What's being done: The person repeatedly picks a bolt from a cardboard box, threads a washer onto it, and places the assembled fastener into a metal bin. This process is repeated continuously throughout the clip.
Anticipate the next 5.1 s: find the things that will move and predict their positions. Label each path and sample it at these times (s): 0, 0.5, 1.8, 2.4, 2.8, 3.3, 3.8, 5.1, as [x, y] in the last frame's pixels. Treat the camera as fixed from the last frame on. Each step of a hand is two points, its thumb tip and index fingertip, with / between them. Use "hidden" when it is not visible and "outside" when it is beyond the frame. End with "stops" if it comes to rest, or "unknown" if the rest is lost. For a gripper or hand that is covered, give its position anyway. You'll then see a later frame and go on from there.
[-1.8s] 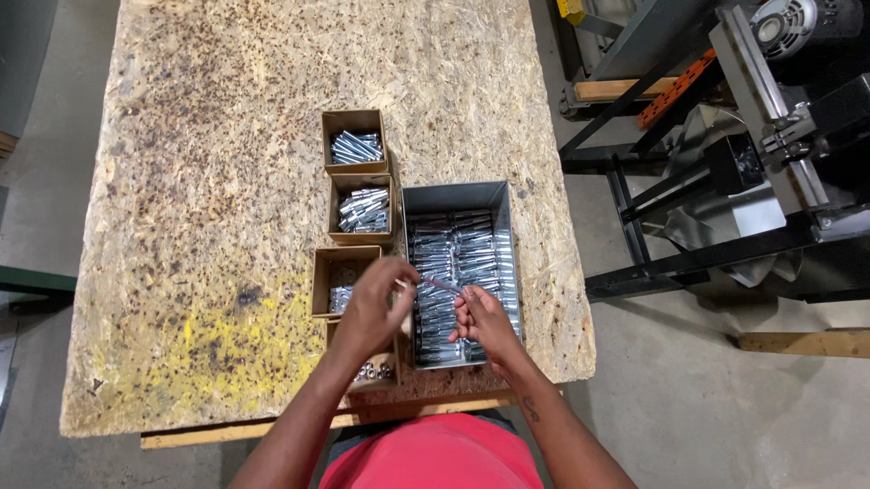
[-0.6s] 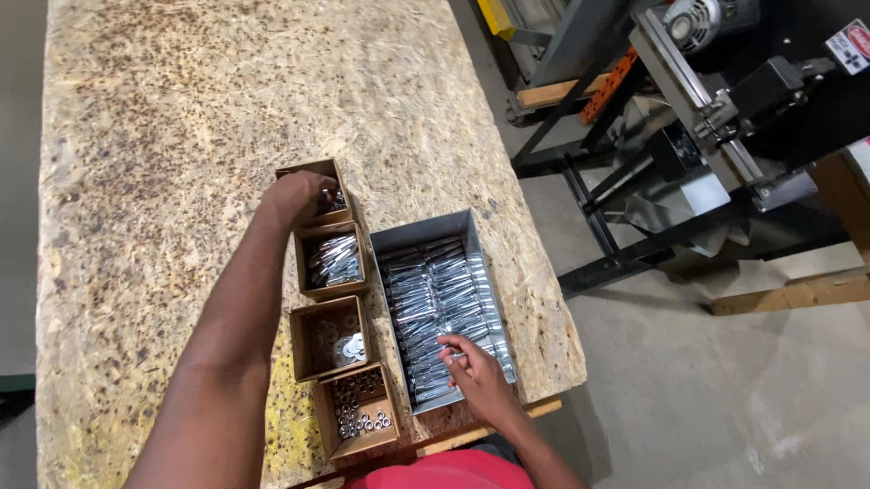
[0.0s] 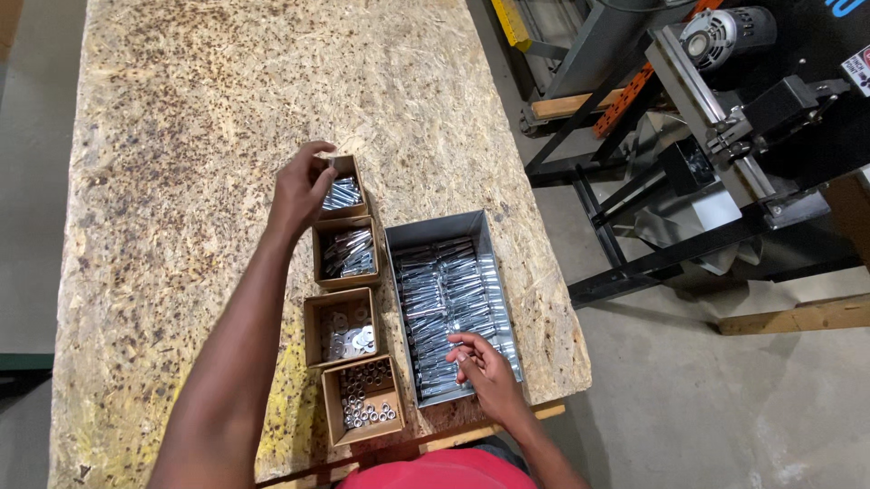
silver metal sleeve: hidden hidden [377, 299] [428, 329] [438, 336] [446, 339] [447, 344] [438, 357]
left hand: [337, 176]/[338, 162] [433, 333]/[441, 328] [368, 297]/[370, 274] [427, 326]/[436, 308] [402, 325]/[407, 310] [344, 335]/[357, 339] [360, 321]/[361, 316] [394, 384]/[390, 388]
right hand: [457, 354]/[448, 342] [426, 360]/[427, 322] [465, 344]/[456, 335] [464, 330]/[447, 322] [460, 335]/[443, 329] [461, 336]/[443, 330] [462, 341]/[445, 335] [445, 348]/[432, 346]

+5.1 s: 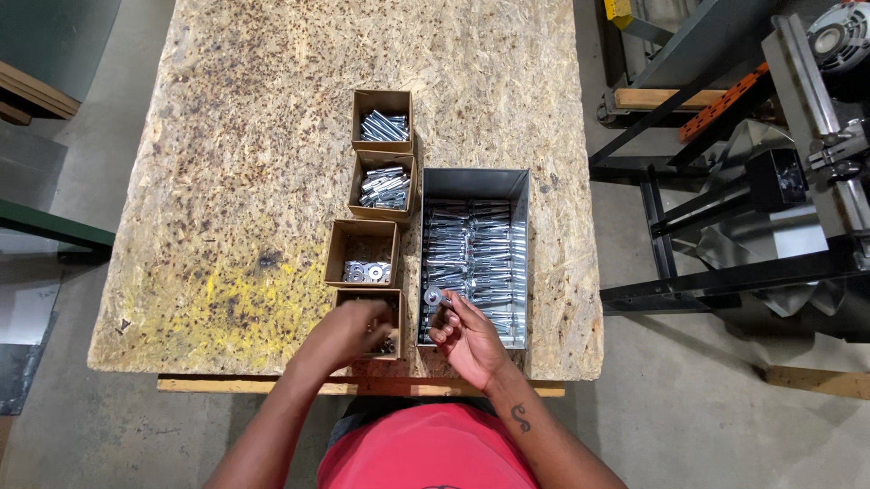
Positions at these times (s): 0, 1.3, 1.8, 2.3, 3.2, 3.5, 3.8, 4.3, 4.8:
flat steel washer: [432, 296] [439, 303] [434, 311] [430, 310] [426, 309] [422, 307] [418, 308] [425, 298] [425, 290]
left hand: [397, 317]/[393, 322] [385, 324]/[387, 333] [382, 323]/[383, 330] [387, 323]/[392, 328] [386, 321]/[395, 325] [391, 309]/[394, 298] [412, 300]/[407, 288] [409, 296]/[400, 291] [411, 305]/[398, 300]
right hand: [453, 297]/[441, 291] [461, 303]/[447, 298] [458, 308]/[445, 305] [453, 309]/[440, 306] [452, 308]/[438, 305] [447, 307]/[432, 304] [441, 307]/[427, 303] [435, 302]/[420, 295] [432, 301]/[421, 295]

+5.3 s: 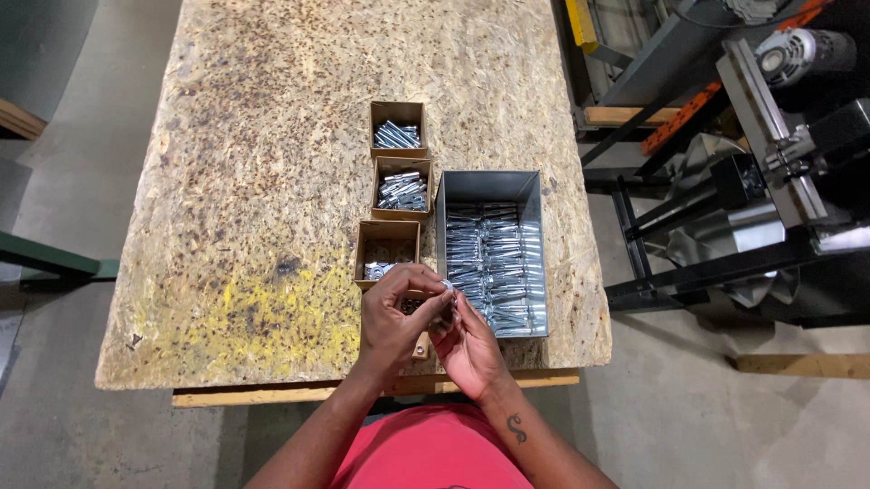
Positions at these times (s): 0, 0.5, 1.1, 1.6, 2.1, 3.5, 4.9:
silver threaded bolt: [453, 295] [450, 307] [436, 310] [429, 316] [415, 323] [403, 321] [481, 280]
silver metal sleeve: hidden hidden hidden [432, 318] [422, 323] [411, 321] [482, 281]
flat steel washer: [449, 285] [450, 300] [431, 297] [423, 309] hidden hidden hidden
small hex nut: [447, 284] [443, 297] [417, 295] [409, 307] hidden hidden hidden
left hand: [453, 294]/[439, 289] [436, 301]/[442, 296] [427, 302]/[419, 279] [411, 315]/[420, 299] [407, 316]/[405, 310] [385, 313]/[388, 301] [440, 282]/[448, 271]
right hand: [458, 297]/[448, 291] [455, 304]/[449, 304] [448, 309]/[440, 304] [447, 318]/[434, 310] [443, 320]/[427, 315] [438, 319]/[419, 312] [504, 284]/[487, 305]

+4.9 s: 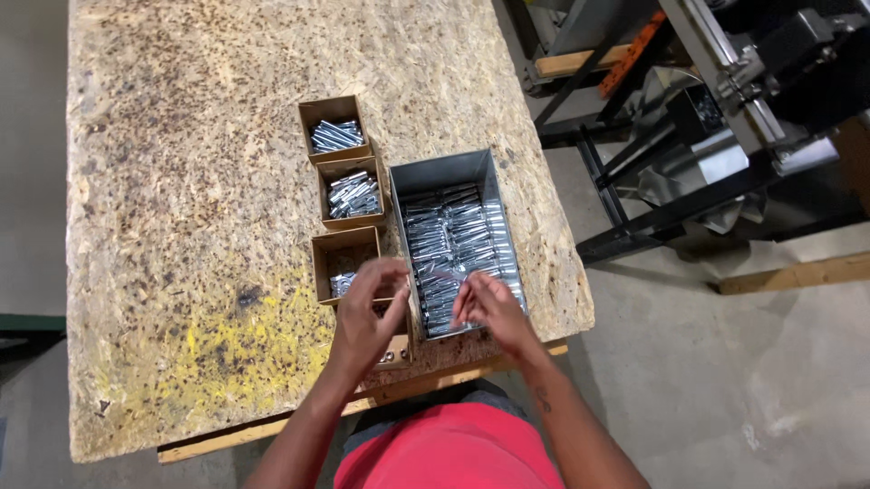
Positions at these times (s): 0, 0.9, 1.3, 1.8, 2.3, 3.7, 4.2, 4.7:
silver threaded bolt: [446, 276] [431, 213] stops
silver metal sleeve: [447, 276] [434, 212] stops
silver threaded bolt: hidden hidden hidden hidden hidden [444, 294] [462, 284] [468, 269]
silver metal sleeve: hidden hidden hidden hidden hidden hidden [368, 199] [415, 259]
left hand: [402, 288]/[409, 275] [343, 131]/[344, 123] [328, 137]/[336, 140] [334, 137]/[342, 136] [409, 192]/[399, 188] [361, 199]/[356, 188] [361, 193]/[355, 180] [411, 255]/[406, 241]
right hand: [472, 273]/[459, 297] [452, 228]/[446, 209] [460, 269]/[456, 262] [459, 272]/[453, 262] [455, 261]/[450, 246] [456, 285]/[447, 279] [465, 287]/[465, 278] [472, 270]/[477, 263]

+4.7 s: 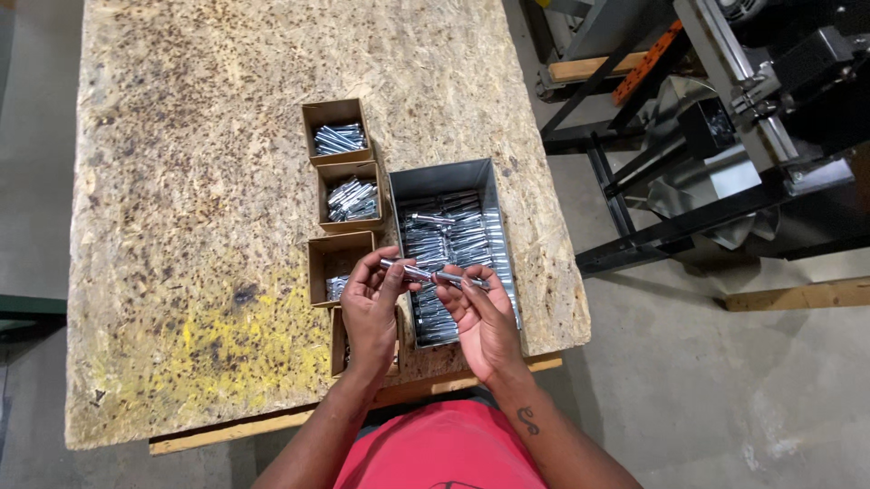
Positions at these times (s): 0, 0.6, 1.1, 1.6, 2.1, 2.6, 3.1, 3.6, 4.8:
silver threaded bolt: [461, 280] [440, 299] [431, 313] [433, 312] [434, 299] [422, 301] [415, 305] [414, 310] [401, 323]
silver metal sleeve: [405, 269] [429, 298] [433, 313] [434, 312] [437, 301] [425, 302] [418, 308] [417, 315] [403, 330]
flat steel washer: hidden hidden hidden hidden hidden [404, 295] [404, 301] [411, 306] [398, 316]
left hand: [401, 265]/[397, 250] [446, 299]/[447, 285] [356, 284]/[362, 265] [352, 266]/[352, 271] [372, 270]/[378, 274] [401, 295]/[401, 286] [397, 293]/[403, 293] [384, 335]/[383, 335] [396, 331]/[390, 338]
right hand: [464, 282]/[470, 274] [462, 293]/[447, 286] [450, 311]/[435, 307] [450, 310]/[436, 307] [451, 300]/[437, 296] [434, 299]/[422, 295] [424, 305]/[414, 299] [425, 306]/[415, 301] [417, 318]/[403, 314]

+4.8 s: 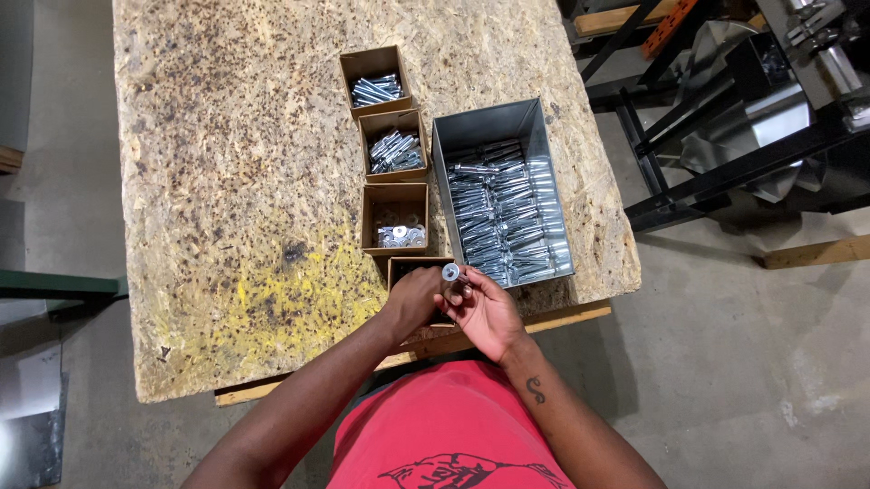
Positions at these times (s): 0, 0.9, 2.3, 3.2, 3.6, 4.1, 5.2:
silver threaded bolt: [453, 278] [463, 279] [481, 260] [494, 256] [503, 249] [499, 251] [489, 250]
silver metal sleeve: [455, 285] [467, 284] hidden [490, 260] [497, 254] [494, 255] [485, 253]
flat steel washer: [450, 272] [459, 272] [477, 254] [480, 260] hidden hidden hidden
small hex nut: hidden [454, 268] [485, 248] hidden hidden hidden [478, 245]
left hand: [444, 289]/[439, 297] [455, 271]/[455, 260] [481, 245]/[487, 238] [499, 250]/[492, 241] [512, 254]/[506, 234] [506, 254]/[501, 238] [476, 248]/[481, 236]
right hand: [468, 273]/[455, 269] [476, 277]/[465, 271] [490, 252]/[479, 250] [496, 253]/[485, 253] [503, 249]/[490, 248] [504, 246]/[488, 247] [498, 245]/[482, 254]

